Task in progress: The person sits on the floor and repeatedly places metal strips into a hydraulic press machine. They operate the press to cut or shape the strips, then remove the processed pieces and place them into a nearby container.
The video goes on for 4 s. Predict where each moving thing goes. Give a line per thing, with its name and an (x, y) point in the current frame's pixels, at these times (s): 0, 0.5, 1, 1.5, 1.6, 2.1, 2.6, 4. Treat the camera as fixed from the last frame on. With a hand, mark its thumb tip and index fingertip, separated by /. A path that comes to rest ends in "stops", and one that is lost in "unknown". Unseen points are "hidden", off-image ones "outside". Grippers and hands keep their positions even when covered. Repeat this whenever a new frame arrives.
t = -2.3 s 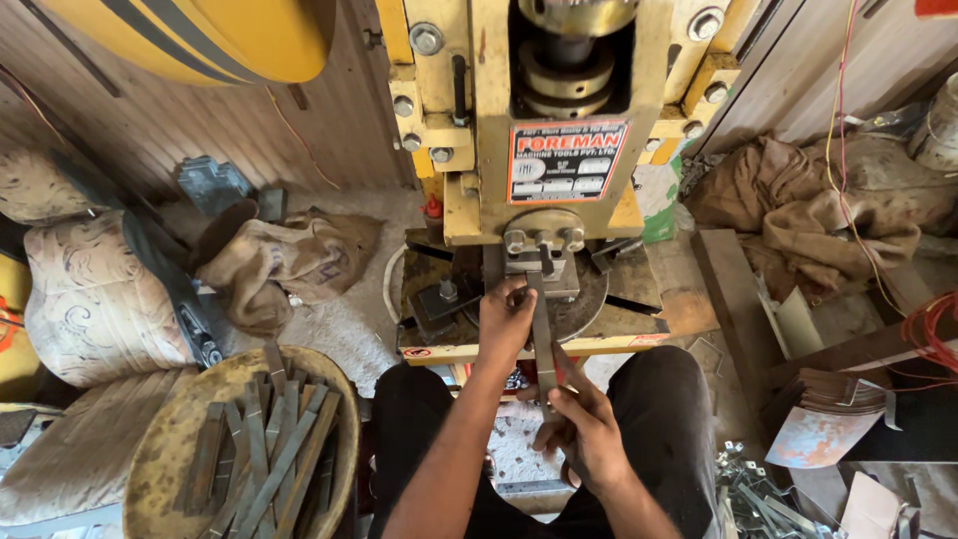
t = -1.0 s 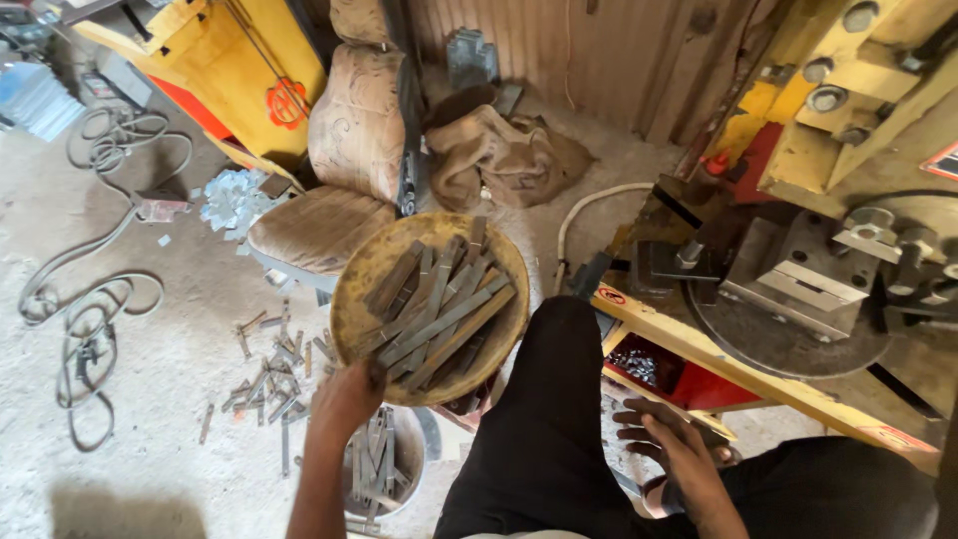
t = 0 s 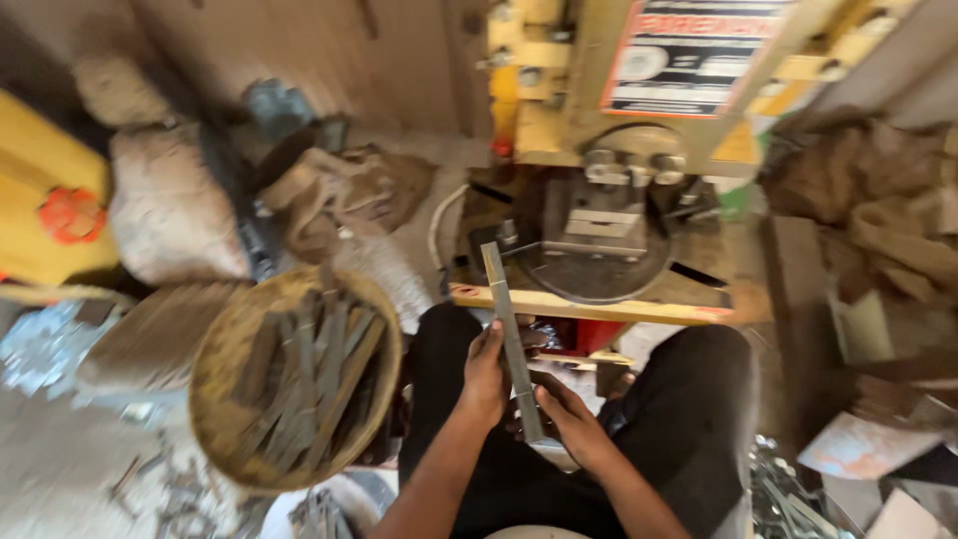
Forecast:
grey metal strip: (512, 343) (597, 307) (594, 299) (594, 296) (595, 296) (604, 296) (603, 293) (593, 294)
left hand: (494, 319)/(526, 319) (596, 299)/(594, 290) (595, 251)/(587, 231) (594, 248)/(588, 228) (594, 247)/(590, 229) (604, 261)/(594, 234) (609, 290)/(598, 292) (597, 241)/(588, 238)
right hand: (540, 386)/(527, 374) (608, 366)/(600, 345) (599, 358)/(608, 316) (599, 356)/(608, 314) (599, 356)/(608, 313) (609, 348)/(586, 335) (616, 349)/(613, 318) (588, 361)/(605, 311)

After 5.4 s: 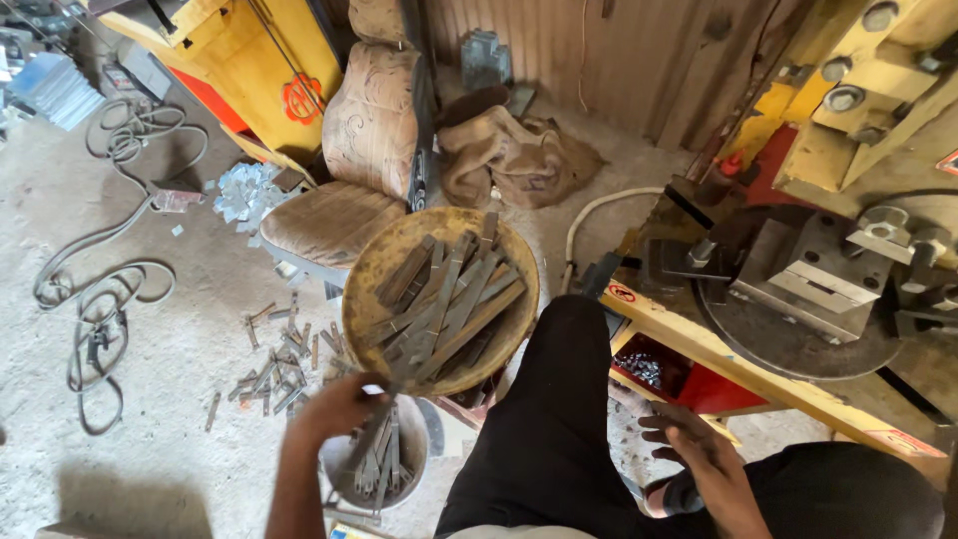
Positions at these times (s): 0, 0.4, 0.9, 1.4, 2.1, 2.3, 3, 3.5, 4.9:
grey metal strip: hidden (433, 275) (553, 321) (771, 374) (783, 366) (773, 363) (777, 363) (782, 360) (774, 365)
left hand: (390, 398)/(392, 382) (448, 289)/(427, 280) (573, 290)/(562, 271) (775, 367)/(774, 346) (803, 328)/(798, 322) (801, 307)/(795, 300) (804, 306)/(799, 303) (813, 308)/(798, 294) (800, 308)/(799, 296)
right hand: (671, 430)/(661, 411) (666, 426)/(656, 410) (679, 435)/(678, 408) (754, 434)/(764, 404) (766, 408)/(795, 372) (761, 404)/(794, 366) (772, 404)/(798, 366) (771, 405)/(757, 378) (763, 423)/(788, 382)

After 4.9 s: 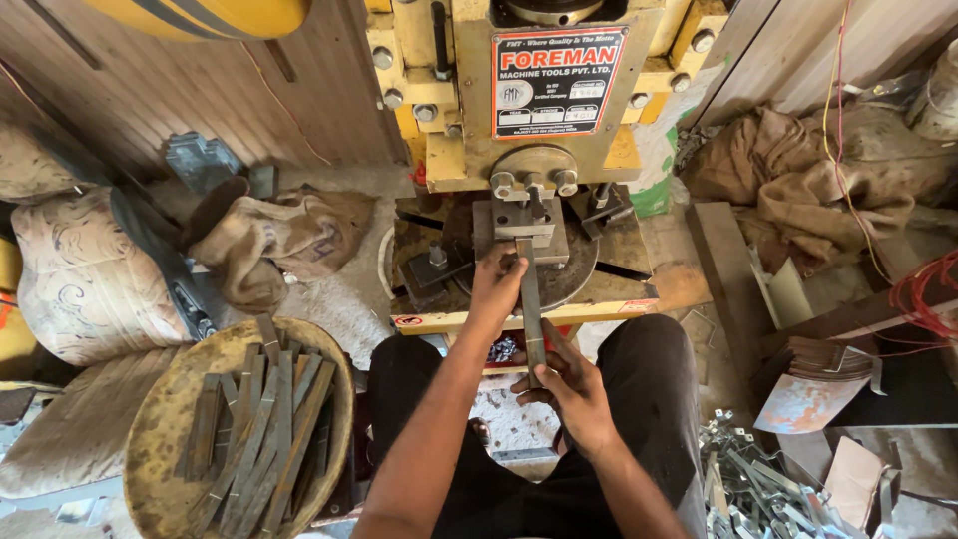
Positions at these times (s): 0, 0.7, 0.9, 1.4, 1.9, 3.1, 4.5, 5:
grey metal strip: (531, 313) (537, 306) (534, 306) (411, 423) hidden hidden hidden hidden
rusty metal strip: hidden hidden hidden hidden hidden hidden (353, 374) (534, 327)
left hand: (526, 259)/(523, 250) (529, 254)/(526, 248) (531, 255)/(529, 254) (411, 392)/(410, 384) (204, 454)/(197, 445) (232, 430)/(218, 416) (343, 357)/(339, 336) (522, 313)/(532, 318)
right hand: (540, 365)/(543, 321) (547, 357)/(550, 315) (546, 354)/(543, 326) (501, 419)/(490, 417) (501, 403)/(494, 398) (506, 399)/(503, 394) (496, 407)/(488, 396) (547, 388)/(540, 388)

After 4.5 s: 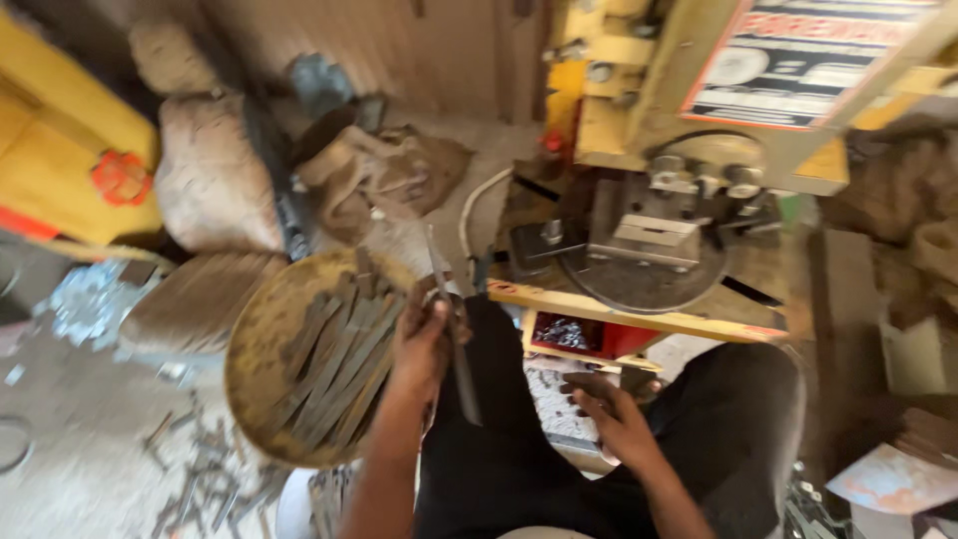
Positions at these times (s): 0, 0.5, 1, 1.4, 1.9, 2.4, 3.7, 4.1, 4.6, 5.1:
rusty metal strip: (452, 326) (642, 325) (657, 319) (651, 307) (647, 312) (648, 315) (641, 314) (720, 396) (659, 314) (643, 313)
left hand: (447, 308)/(446, 287) (637, 308)/(643, 316) (665, 313)/(661, 309) (655, 267)/(646, 268) (655, 253)/(646, 244) (655, 253)/(652, 247) (653, 292)/(644, 271) (689, 396)/(689, 367) (664, 297)/(654, 298) (654, 253)/(639, 240)
right hand: (578, 395)/(569, 381) (641, 391)/(629, 389) (669, 381)/(655, 361) (649, 379)/(670, 335) (651, 370)/(663, 322) (655, 368)/(665, 320) (627, 396)/(643, 361) (783, 403)/(708, 398) (668, 375)/(662, 344) (646, 378)/(658, 335)

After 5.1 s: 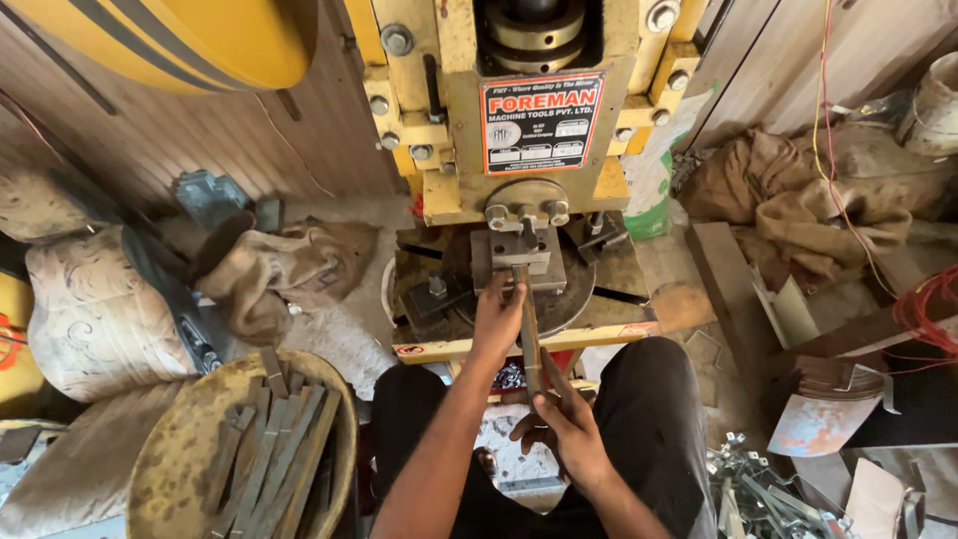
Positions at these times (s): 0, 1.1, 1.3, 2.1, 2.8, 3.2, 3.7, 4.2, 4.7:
rusty metal strip: (530, 338) (527, 341) (497, 379) hidden hidden hidden hidden hidden hidden
rusty metal strip: (310, 461) (310, 461) (310, 461) (300, 459) (464, 389) (542, 331) (527, 337) (532, 331) (535, 328)
left hand: (525, 283)/(514, 275) (525, 291)/(527, 291) (497, 358)/(497, 350) (305, 489)/(286, 480) (472, 382)/(476, 371) (543, 334)/(540, 321) (523, 283)/(517, 273) (528, 276)/(524, 270) (530, 274)/(515, 274)
right hand: (540, 397)/(545, 354) (537, 399)/(531, 367) (511, 454)/(502, 430) (501, 452)/(491, 444) (510, 428)/(504, 395) (561, 389)/(559, 358) (537, 394)/(544, 348) (544, 384)/(548, 341) (550, 373)/(548, 336)

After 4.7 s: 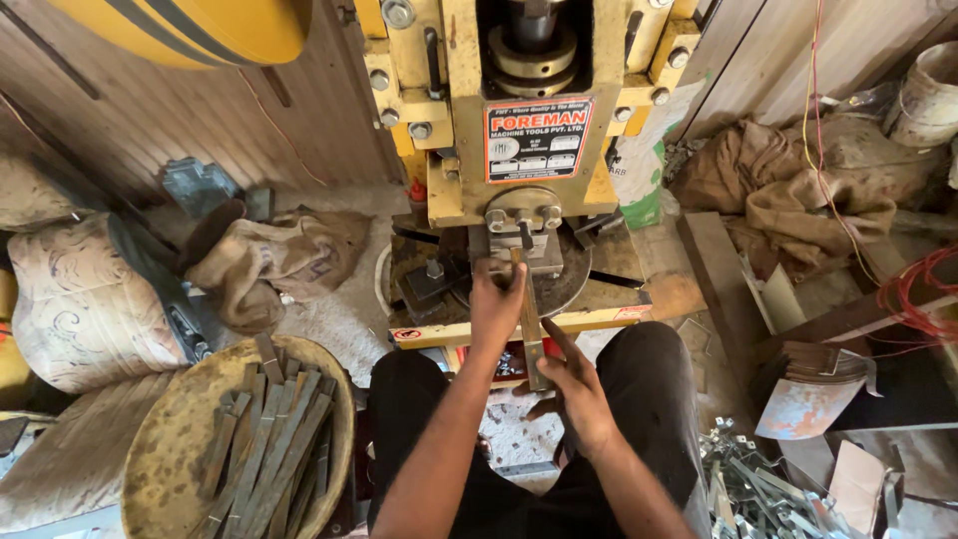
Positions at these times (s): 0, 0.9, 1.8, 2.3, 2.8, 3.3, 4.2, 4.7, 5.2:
rusty metal strip: (528, 319) (538, 322) (526, 321) (522, 327) outside hidden hidden hidden hidden
grey metal strip: hidden hidden hidden hidden hidden (272, 448) (518, 329) stops
left hand: (523, 266)/(508, 265) (532, 304)/(528, 303) (518, 264)/(516, 264) (518, 270)/(519, 271) (324, 504)/(314, 501) (290, 451)/(271, 439) (519, 328)/(523, 316) (520, 273)/(519, 272) (519, 273)/(516, 269)
right hand: (543, 364)/(541, 327) (550, 367)/(549, 331) (536, 372)/(537, 329) (534, 373)/(529, 337) (514, 404)/(498, 394) (511, 408)/(498, 399) (536, 388)/(527, 368) (529, 384)/(536, 340) (537, 377)/(537, 339)

